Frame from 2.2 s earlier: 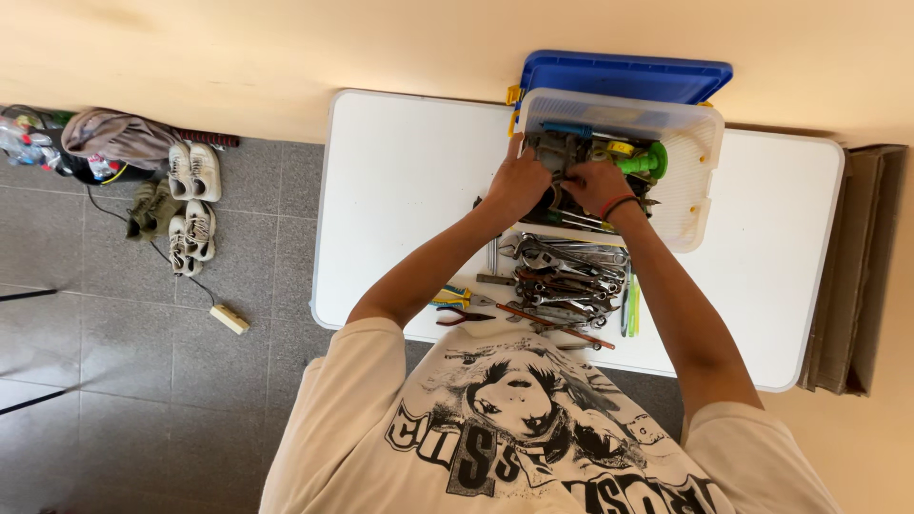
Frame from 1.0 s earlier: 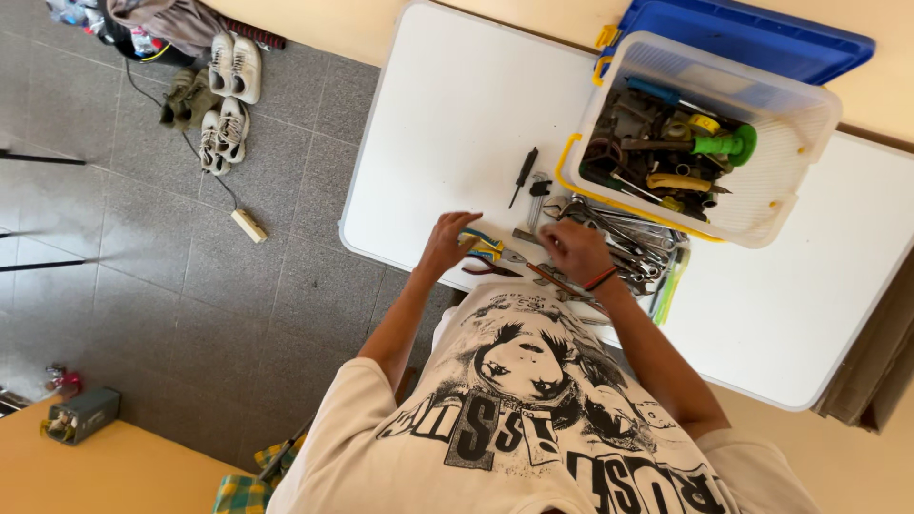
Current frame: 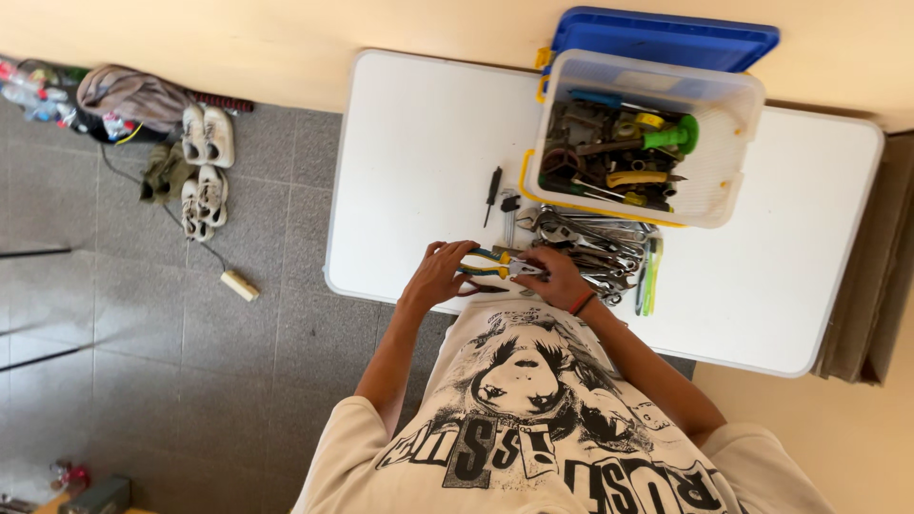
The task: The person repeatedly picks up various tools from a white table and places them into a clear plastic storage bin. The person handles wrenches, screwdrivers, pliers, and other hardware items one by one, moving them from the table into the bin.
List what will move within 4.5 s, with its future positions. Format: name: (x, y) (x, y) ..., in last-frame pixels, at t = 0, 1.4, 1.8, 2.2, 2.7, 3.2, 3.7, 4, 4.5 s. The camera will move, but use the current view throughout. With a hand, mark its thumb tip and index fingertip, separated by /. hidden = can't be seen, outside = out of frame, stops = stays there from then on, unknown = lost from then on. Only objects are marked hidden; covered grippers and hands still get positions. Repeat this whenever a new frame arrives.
yellow and blue pliers: (500, 264) (624, 200) (632, 194) stops
red and black pliers: (483, 287) (483, 287) (483, 287) (483, 287) (477, 286) (488, 278) (590, 260) (640, 246) (637, 175)
left hand: (469, 279)/(476, 245) (619, 194)/(639, 178) (640, 189)/(650, 166) (564, 227)/(561, 221) (463, 299)/(463, 273) (475, 288)/(474, 264) (598, 273)/(603, 243) (668, 261)/(680, 226) (661, 189)/(669, 152)
right hand: (521, 278)/(524, 258) (684, 196)/(678, 191) (680, 184)/(685, 182) (613, 236)/(613, 228) (496, 295)/(492, 283) (505, 288)/(503, 278) (632, 277)/(635, 260) (712, 261)/(730, 238) (707, 189)/(709, 179)

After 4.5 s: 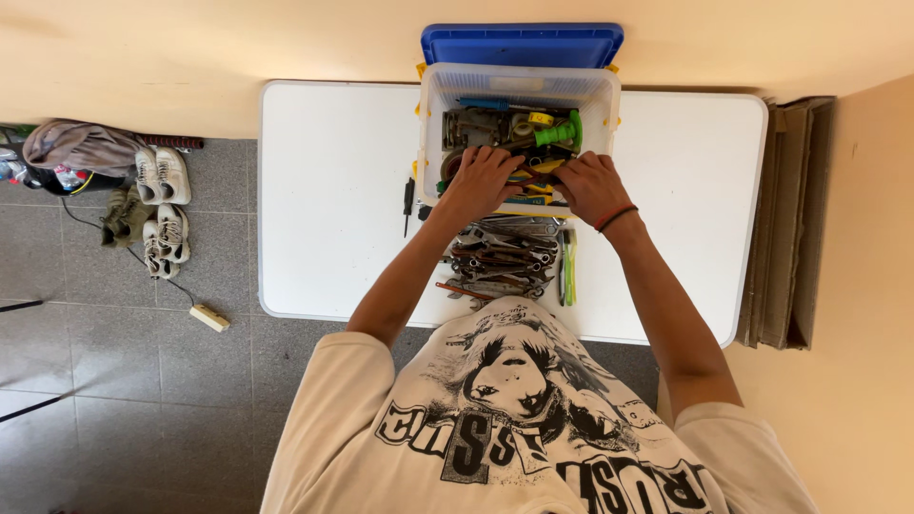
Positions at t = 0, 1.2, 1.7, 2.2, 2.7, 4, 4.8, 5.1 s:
black screwdriver: (408, 201) (408, 201) (408, 201) (408, 201) (408, 201) (398, 208) (452, 268) (500, 225)
left hand: (519, 191)/(519, 156) (518, 162)/(518, 155) (539, 169)/(541, 155) (543, 173)/(540, 172) (542, 180)/(546, 168) (385, 232)/(383, 224) (424, 282)/(428, 273) (462, 231)/(466, 224)
right hand: (557, 187)/(558, 177) (556, 162)/(551, 157) (545, 188)/(560, 189) (543, 189)/(549, 192) (540, 189)/(547, 189) (398, 274)/(400, 264) (462, 273)/(454, 256) (508, 238)/(509, 215)

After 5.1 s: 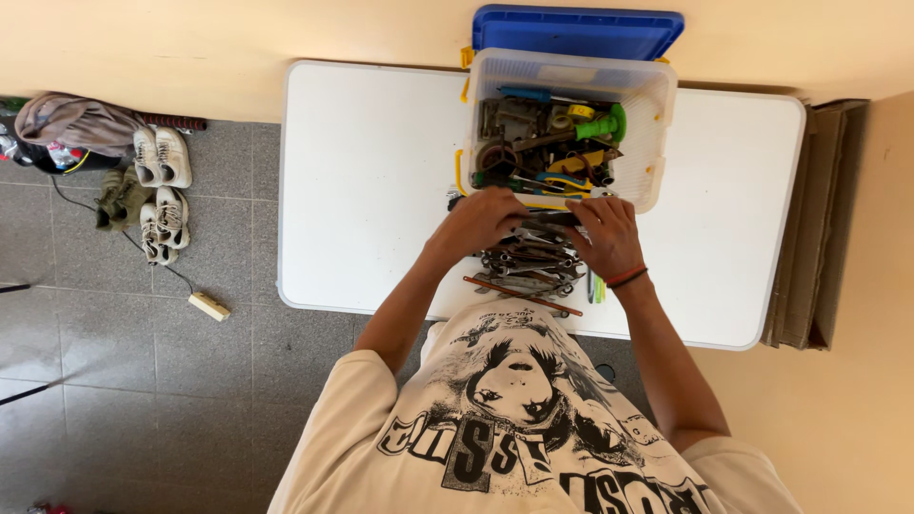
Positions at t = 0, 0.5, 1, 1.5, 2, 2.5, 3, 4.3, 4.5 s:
hex key set in black holder: (454, 203) (454, 203) (454, 203) (454, 203) (454, 203) (439, 203) (399, 200) (575, 254) (586, 258)
left hand: (518, 222)/(521, 215) (490, 153)/(486, 157) (504, 159)/(502, 150) (462, 203)/(444, 171) (443, 219)/(423, 204) (431, 195)/(428, 195) (385, 193)/(386, 196) (548, 261)/(549, 243) (559, 263)/(561, 245)
right hand: (565, 230)/(570, 206) (526, 179)/(532, 166) (543, 165)/(542, 147) (522, 229)/(522, 218) (446, 264)/(443, 249) (440, 274)/(439, 262) (430, 264)/(430, 249) (590, 270)/(600, 242) (599, 276)/(610, 242)

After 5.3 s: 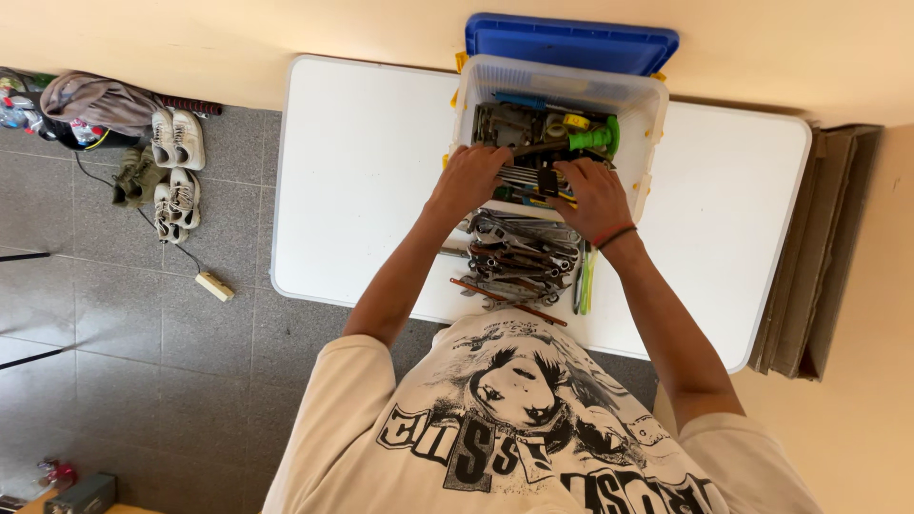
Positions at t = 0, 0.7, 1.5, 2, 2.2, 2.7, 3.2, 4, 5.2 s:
hex key set in black holder: (538, 180) (523, 158) (516, 158) (516, 158) (516, 158) (516, 158) hidden hidden hidden
pale yellow toothbrush: (590, 281) (590, 281) (590, 281) (598, 254) (611, 260) (579, 209) (504, 164) (518, 162) (501, 146)
left hand: (497, 179)/(504, 164) (494, 154)/(497, 145) (592, 293)/(593, 277) (591, 326)/(601, 298) (601, 320)/(608, 298) (595, 259)/(591, 247) (527, 202)/(520, 168) (526, 190)/(511, 193) (595, 307)/(604, 294)
right hand: (552, 202)/(559, 165) (534, 166)/(539, 140) (605, 266)/(610, 264) (597, 263)/(604, 264) (608, 271)/(616, 272) (595, 246)/(599, 229) (533, 179)/(514, 156) (532, 159)/(527, 139) (590, 305)/(596, 293)

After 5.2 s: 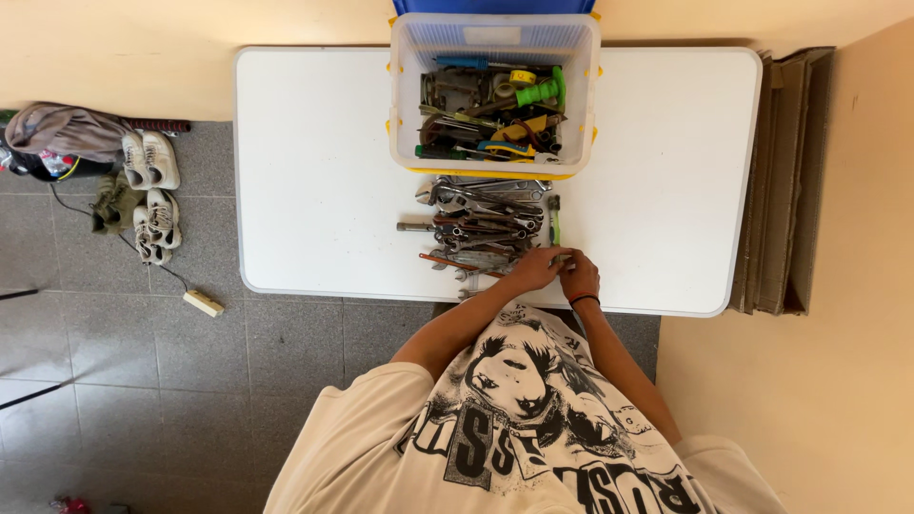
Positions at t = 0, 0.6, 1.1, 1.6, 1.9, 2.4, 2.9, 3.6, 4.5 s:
green toothbrush: (554, 230) (569, 230) (511, 225) (450, 152) (455, 130) (462, 130) (454, 124) stops
grey and white toothbrush: (533, 248) (533, 248) (533, 248) (533, 248) (533, 248) (533, 248) (533, 248) (564, 240) (480, 215)
left hand: (564, 265)/(572, 252) (559, 263)/(566, 237) (510, 251)/(502, 209) (456, 176)/(436, 134) (449, 131)/(436, 123) (444, 144)/(448, 122) (494, 215)/(506, 207) (572, 270)/(566, 247) (467, 220)/(472, 215)
right hand: (560, 265)/(565, 253) (570, 265)/(575, 257) (548, 230)/(547, 222) (483, 157)/(481, 147) (478, 130)/(476, 130) (474, 134)/(471, 112) (537, 211)/(540, 207) (557, 271)/(569, 253) (495, 235)/(495, 219)

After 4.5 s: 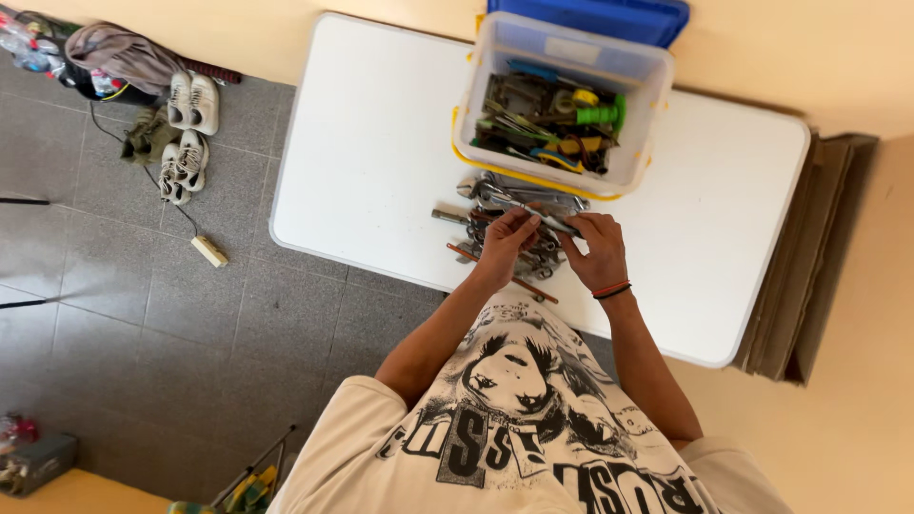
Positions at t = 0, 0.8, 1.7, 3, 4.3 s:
grey and white toothbrush: (543, 217) (523, 130) (530, 95) stops
silver open-end wrench: (516, 284) (516, 284) (516, 284) (527, 277) (556, 123)
left hand: (532, 219)/(538, 215) (530, 124)/(519, 124) (482, 226)/(485, 208) (505, 295)/(512, 285) (515, 118)/(517, 116)
right hand: (560, 237)/(566, 222) (543, 140)/(539, 135) (562, 253)/(566, 244) (541, 291)/(545, 284) (581, 137)/(585, 127)

